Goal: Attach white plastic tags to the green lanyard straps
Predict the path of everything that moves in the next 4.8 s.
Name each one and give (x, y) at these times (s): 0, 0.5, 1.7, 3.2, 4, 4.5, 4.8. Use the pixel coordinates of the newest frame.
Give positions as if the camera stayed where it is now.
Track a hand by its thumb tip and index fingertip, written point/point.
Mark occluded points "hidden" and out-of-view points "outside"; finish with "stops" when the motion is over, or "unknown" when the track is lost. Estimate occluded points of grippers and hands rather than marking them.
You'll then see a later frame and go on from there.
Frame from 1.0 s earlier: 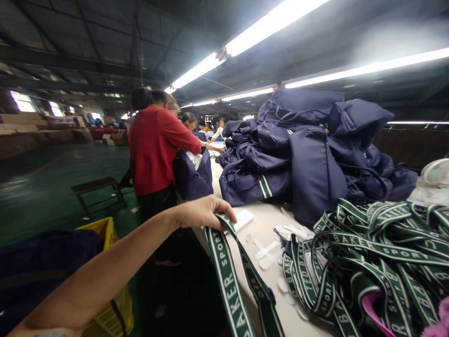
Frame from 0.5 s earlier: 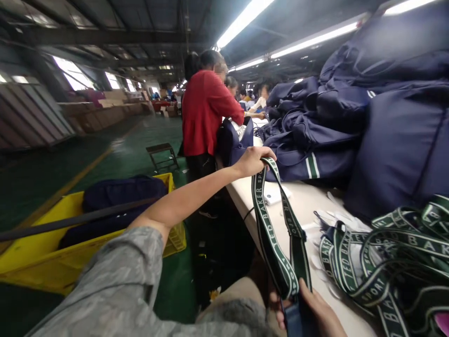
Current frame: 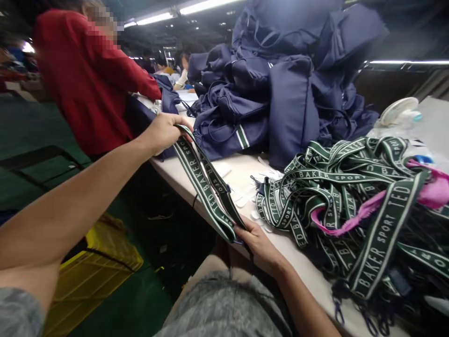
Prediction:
green lettered lanyard strap: (209, 187) (207, 175) (250, 221) (230, 230) (226, 220) (212, 232) (216, 228)
left hand: (185, 135)/(194, 132) (186, 136)/(194, 134) (253, 244)/(241, 212) (234, 213)/(238, 207) (226, 223)/(233, 224) (214, 231)/(218, 244) unknown
right hand: (233, 227)/(225, 217) (236, 226)/(235, 204) (265, 220)/(254, 205) (222, 258)/(221, 243) (228, 234)/(221, 238) (244, 193)/(242, 193) (244, 190)/(245, 190)

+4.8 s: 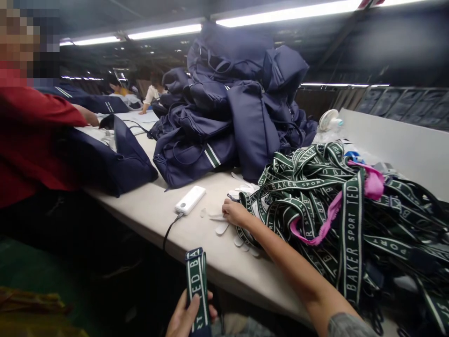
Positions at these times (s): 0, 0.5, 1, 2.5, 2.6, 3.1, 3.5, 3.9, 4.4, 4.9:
green lettered lanyard strap: (195, 280) (202, 270) (221, 275) (249, 310) (253, 313) outside outside outside outside outside
white plastic tag: (220, 218) (234, 239) (215, 269) (229, 315) (233, 316) (243, 313) (243, 313) (245, 316) (244, 323) (238, 315)
right hand: (224, 215)/(225, 215) (230, 238)/(231, 243) (231, 263)/(231, 276) (237, 336)/outside (238, 335)/outside (241, 312)/(246, 323) (239, 311)/(246, 322) (238, 311)/(246, 316) (240, 313)/(243, 318) (232, 310)/(240, 317)

